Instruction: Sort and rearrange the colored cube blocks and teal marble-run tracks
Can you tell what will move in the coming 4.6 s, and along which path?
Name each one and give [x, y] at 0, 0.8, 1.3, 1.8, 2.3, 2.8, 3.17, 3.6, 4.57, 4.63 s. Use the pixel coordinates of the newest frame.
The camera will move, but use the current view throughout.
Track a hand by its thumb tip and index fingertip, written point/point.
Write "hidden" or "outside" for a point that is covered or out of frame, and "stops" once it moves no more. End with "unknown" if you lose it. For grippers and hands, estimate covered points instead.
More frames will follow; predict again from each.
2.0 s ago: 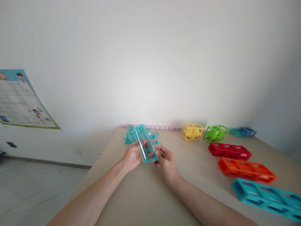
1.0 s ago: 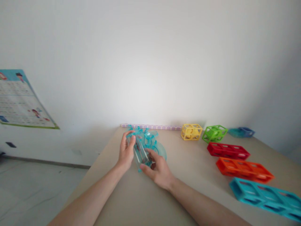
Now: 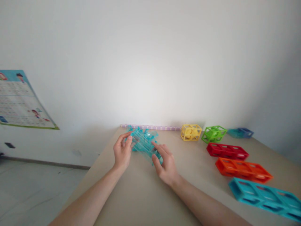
straight clear teal tube: [144, 146] [187, 143] [186, 146] stops
curved teal half-tube track: [159, 154] [159, 154] [159, 154] [160, 156] [151, 154] [141, 151] [142, 152] [145, 150] [144, 155] [145, 155]
curved teal half-tube track: [151, 136] [151, 136] [151, 136] [151, 136] [151, 136] [151, 136] [155, 135] [159, 152] [151, 151] [151, 152]
left hand: [131, 137]/[131, 135] [146, 149]/[144, 137] [146, 149]/[146, 142] [149, 149]/[149, 149] [148, 147]/[150, 151] [144, 141]/[147, 146] [144, 142]/[148, 147] [144, 142]/[148, 147] [148, 148]/[148, 150] [150, 150]/[149, 152]
right hand: [154, 155]/[151, 143] [188, 142]/[185, 138] [185, 143]/[181, 136] [164, 151]/[162, 145] [158, 146]/[153, 142] [158, 140]/[153, 130] [158, 136]/[157, 138] [161, 155]/[162, 158] [155, 156]/[154, 157] [154, 156]/[155, 157]

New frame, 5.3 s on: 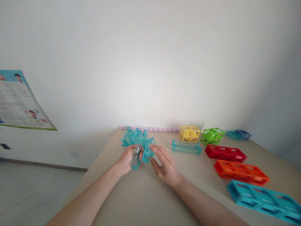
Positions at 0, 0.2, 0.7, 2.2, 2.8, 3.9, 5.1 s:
curved teal half-tube track: [136, 158] [137, 158] [141, 158] [145, 151] [146, 153] [186, 162] [192, 162]
curved teal half-tube track: [147, 154] [144, 159] [146, 156] [147, 149] [148, 150] [187, 160] [192, 159]
right hand: [153, 159]/[150, 147] [152, 164]/[141, 160] [155, 160]/[145, 151] [151, 158]/[152, 144] [154, 160]/[151, 152] [195, 163]/[185, 156] [156, 152]/[155, 152]

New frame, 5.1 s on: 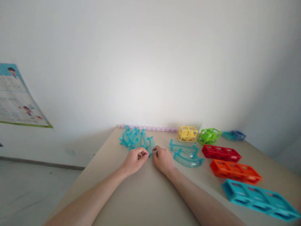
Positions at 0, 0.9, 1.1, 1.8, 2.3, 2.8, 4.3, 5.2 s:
curved teal half-tube track: [151, 146] [159, 152] [158, 150] [157, 148] [157, 145] [141, 162] [147, 152] [146, 153]
curved teal half-tube track: [131, 141] [134, 140] [135, 140] [134, 138] [135, 137] [136, 139] [142, 145] [143, 150]
left hand: [148, 155]/[149, 157] [138, 142]/[139, 139] [137, 143]/[136, 138] [135, 140]/[135, 139] [135, 140]/[134, 142] [135, 139]/[134, 142] [145, 149]/[144, 141] [141, 143]/[139, 134]
right hand: [154, 151]/[153, 151] [159, 149]/[158, 156] [160, 149]/[157, 156] [159, 149]/[159, 156] [158, 147]/[158, 155] [141, 162]/[138, 168] [147, 152]/[149, 159] [147, 149]/[151, 159]

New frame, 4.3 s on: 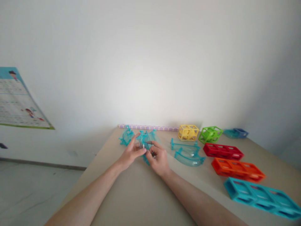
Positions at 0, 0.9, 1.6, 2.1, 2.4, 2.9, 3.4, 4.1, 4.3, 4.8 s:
curved teal half-tube track: [147, 152] [146, 152] [146, 140] [146, 137] [146, 137] [146, 137] [165, 158] [191, 176] [193, 177] [197, 177]
curved teal half-tube track: [142, 145] [143, 150] [145, 138] [145, 135] [145, 135] [145, 135] [164, 155] [191, 174] [193, 174] [197, 175]
left hand: [145, 149]/[144, 140] [141, 143]/[139, 134] [139, 141]/[133, 134] [139, 142]/[135, 137] [139, 142]/[133, 136] [140, 143]/[133, 137] [152, 165]/[149, 151] [149, 157]/[150, 151] [143, 148]/[143, 152] [140, 150]/[143, 147]
right hand: [147, 151]/[149, 159] [148, 149]/[152, 158] [150, 145]/[155, 139] [151, 143]/[156, 139] [151, 143]/[156, 139] [152, 143]/[157, 139] [166, 159]/[160, 149] [205, 180]/[189, 161] [179, 166]/[170, 158] [151, 151]/[149, 143]

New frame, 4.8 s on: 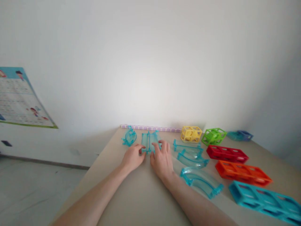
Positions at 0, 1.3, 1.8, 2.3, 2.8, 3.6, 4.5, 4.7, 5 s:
S-shaped teal half-tube track: [157, 137] [159, 139] [154, 133] [136, 141] [133, 144] [135, 151] [132, 143] [135, 143] [138, 143]
S-shaped teal half-tube track: [151, 141] [151, 141] [151, 141] [151, 141] [155, 142] [158, 139] [145, 137] stops
left hand: [143, 151]/[146, 148] [148, 153]/[152, 149] [148, 152]/[153, 149] [136, 135]/[135, 141] [135, 136]/[135, 140] [141, 140]/[146, 142] [138, 137]/[136, 138] [140, 139]/[138, 138] [141, 141]/[140, 138]
right hand: [155, 152]/[153, 144] [160, 146]/[158, 145] [157, 145]/[155, 145] [144, 157]/[144, 147] [150, 152]/[153, 150] [159, 144]/[158, 149] [152, 149]/[151, 155] [150, 151]/[149, 156] [148, 152]/[148, 156]

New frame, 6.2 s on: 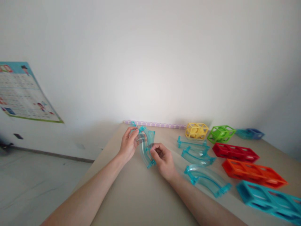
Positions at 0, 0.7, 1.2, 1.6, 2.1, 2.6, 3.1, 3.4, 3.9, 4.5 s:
S-shaped teal half-tube track: [145, 148] [139, 144] [141, 143] [141, 143] [141, 144] [145, 138] [145, 138] [144, 137] [144, 139] [146, 138]
S-shaped teal half-tube track: [147, 146] [141, 143] [142, 142] [143, 142] [142, 142] [146, 136] [146, 135] [145, 134] [145, 136] [147, 135]
left hand: [139, 131]/[137, 130] [131, 128]/[132, 130] [134, 129]/[132, 131] [135, 130]/[135, 131] [133, 130]/[133, 131] [132, 127]/[131, 130] [132, 126]/[131, 128] [130, 126]/[132, 125] [131, 130]/[130, 129] [132, 129]/[136, 125]
right hand: [151, 149]/[152, 152] [151, 153]/[149, 154] [153, 151]/[153, 157] [153, 152]/[153, 158] [153, 151]/[153, 158] [154, 146]/[154, 147] [155, 147]/[155, 147] [154, 146]/[153, 144] [159, 144]/[155, 144] [158, 145]/[158, 141]

